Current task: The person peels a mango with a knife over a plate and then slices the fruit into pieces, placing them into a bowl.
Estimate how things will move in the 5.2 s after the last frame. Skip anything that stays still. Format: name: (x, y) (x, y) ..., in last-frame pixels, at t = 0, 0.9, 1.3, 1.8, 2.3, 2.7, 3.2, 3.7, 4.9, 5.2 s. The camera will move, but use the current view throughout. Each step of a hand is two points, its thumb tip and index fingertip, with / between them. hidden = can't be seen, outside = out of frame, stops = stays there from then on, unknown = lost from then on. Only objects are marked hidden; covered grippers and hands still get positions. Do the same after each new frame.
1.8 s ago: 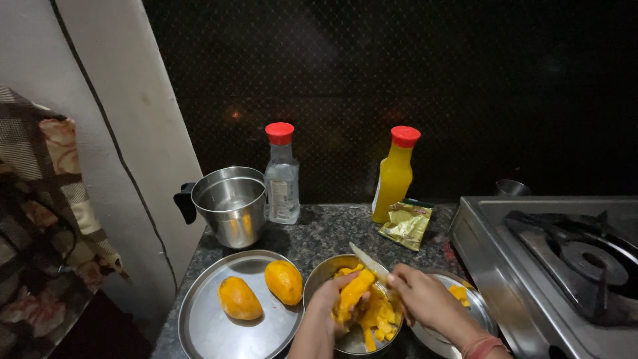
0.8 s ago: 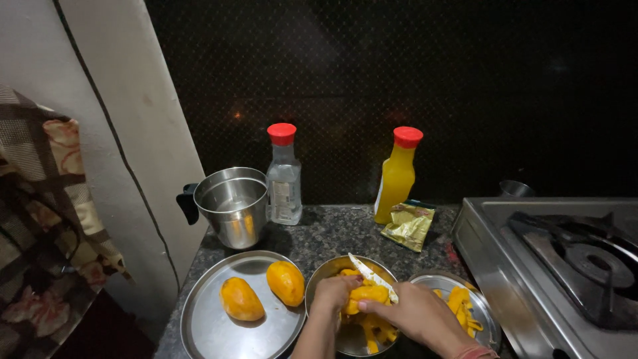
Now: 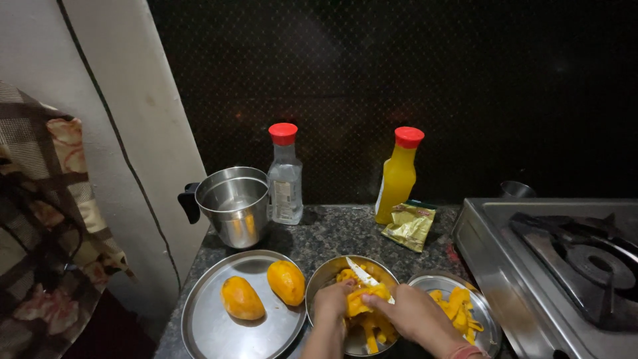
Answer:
knife with green handle: (377, 285) (372, 275) (383, 269) (380, 270) (375, 284) (359, 294) (353, 289) (367, 281) (387, 290) (390, 292)
peeled mango: (365, 299) (350, 293) (356, 289) (364, 292) (360, 297) (355, 292) (343, 303) (353, 308) (354, 307) (360, 308)
left hand: (350, 286)/(355, 280) (336, 271)/(348, 268) (345, 276)/(361, 272) (338, 268)/(364, 263) (317, 272)/(359, 273) (308, 271)/(360, 266) (292, 269)/(342, 270) (314, 255)/(344, 269) (334, 261)/(335, 272) (334, 260)/(334, 271)
right hand: (367, 296)/(397, 310) (379, 283)/(393, 294) (374, 278)/(399, 281) (357, 303)/(396, 281) (352, 313)/(386, 296) (351, 311)/(382, 304) (362, 290)/(379, 314) (366, 282)/(395, 302) (397, 301)/(392, 267) (405, 303)/(399, 272)

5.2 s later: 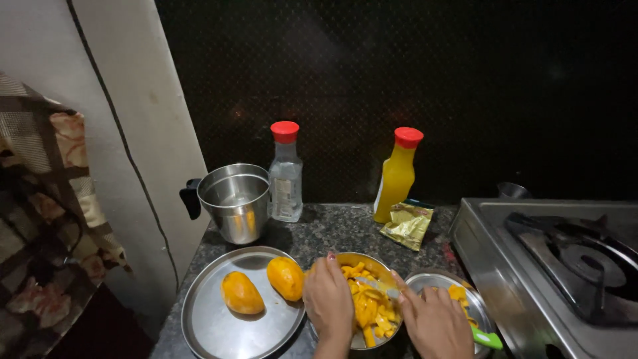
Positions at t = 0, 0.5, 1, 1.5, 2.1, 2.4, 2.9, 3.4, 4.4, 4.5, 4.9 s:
knife with green handle: (387, 290) (403, 275) (367, 273) (366, 281) (373, 264) (357, 257) (353, 275) (347, 276) (377, 262) (383, 260) (419, 250)
peeled mango: (357, 305) (350, 309) (343, 311) stops
whole yellow mango: (286, 278) (286, 278) (281, 268) (284, 266) (310, 256) (330, 279) (333, 287) (342, 288) (346, 284) (352, 280) (384, 269)
left hand: (331, 257)/(331, 269) (327, 254)/(330, 262) (297, 266)/(272, 256) (304, 271)/(272, 255) (303, 231)/(319, 235) (315, 257)/(336, 248) (326, 261)/(346, 259) (331, 260)/(355, 265) (336, 263)/(355, 261) (341, 260)/(362, 259) (373, 246)/(398, 258)
right hand: (401, 301)/(395, 271) (407, 284)/(415, 276) (385, 305)/(380, 284) (373, 307)/(376, 297) (376, 299)/(378, 278) (374, 282)/(370, 269) (346, 287)/(361, 276) (333, 301)/(362, 298) (363, 279)/(383, 304) (371, 276)/(391, 298) (433, 250)/(439, 294)

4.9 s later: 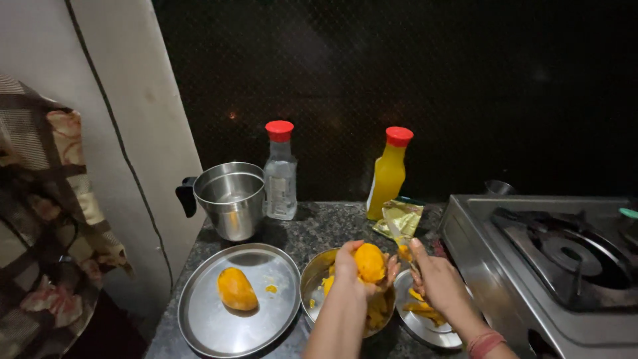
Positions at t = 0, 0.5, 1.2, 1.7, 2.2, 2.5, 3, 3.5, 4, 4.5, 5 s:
knife with green handle: (402, 243) (437, 274) (349, 275) (343, 265) (347, 267) (354, 253) (354, 256) (339, 279) (331, 275) (333, 275) (341, 276)
whole yellow mango: (370, 262) (385, 269) (337, 287) (331, 286) (333, 279) (334, 275) (336, 275) (332, 278) (323, 277) (327, 278) (328, 287)
left hand: (360, 241)/(384, 252) (378, 245)/(398, 258) (329, 264)/(346, 267) (319, 266)/(340, 266) (323, 259)/(344, 255) (323, 255)/(346, 252) (327, 252)/(348, 254) (319, 257)/(338, 254) (289, 248)/(329, 256) (316, 249)/(326, 252) (317, 256)/(329, 261)
right hand: (415, 243)/(421, 285) (427, 286)/(445, 298) (368, 285)/(371, 289) (354, 285)/(358, 282) (356, 278)/(362, 280) (358, 272)/(363, 275) (361, 276)/(365, 280) (353, 299)/(354, 279) (346, 296)/(348, 275) (348, 298)/(350, 280) (353, 301)/(353, 273)

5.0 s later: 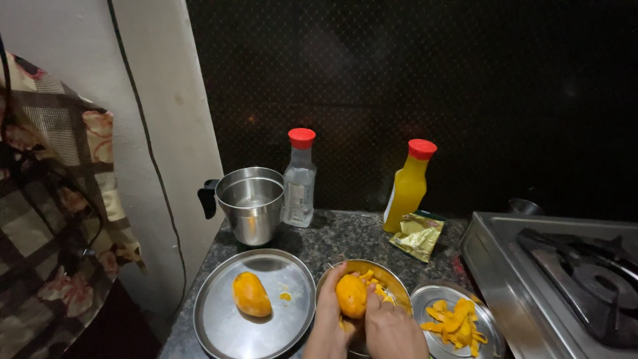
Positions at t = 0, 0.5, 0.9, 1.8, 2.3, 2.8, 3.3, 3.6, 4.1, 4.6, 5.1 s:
knife with green handle: (365, 286) (375, 291) (383, 294) (362, 291) (367, 285) (365, 275) (365, 291) (362, 288) (351, 283) (354, 281) (446, 357)
left hand: (342, 264)/(354, 270) (355, 279)/(363, 276) (342, 278)/(362, 277) (333, 282)/(358, 278) (341, 280)/(359, 277) (337, 287)/(354, 281) (339, 295)/(350, 281) (347, 278)/(363, 279) (333, 280)/(356, 280) (340, 263)/(361, 276) (342, 270)/(356, 275)
right hand: (377, 313)/(377, 283) (383, 311)/(386, 303) (385, 310)/(391, 318) (376, 309)/(381, 311) (379, 303)/(386, 309) (380, 299)/(386, 304) (360, 325)/(379, 287) (363, 323)/(383, 289) (360, 323)/(386, 294) (357, 314)/(390, 296) (357, 321)/(389, 327)

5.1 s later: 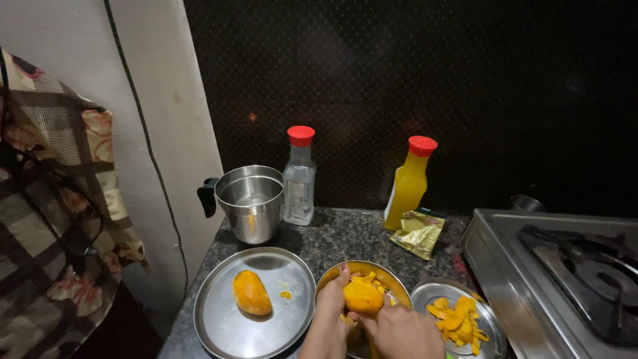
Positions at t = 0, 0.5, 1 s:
left hand: (344, 268)/(357, 273) (343, 272)/(355, 275) (360, 277)/(362, 282)

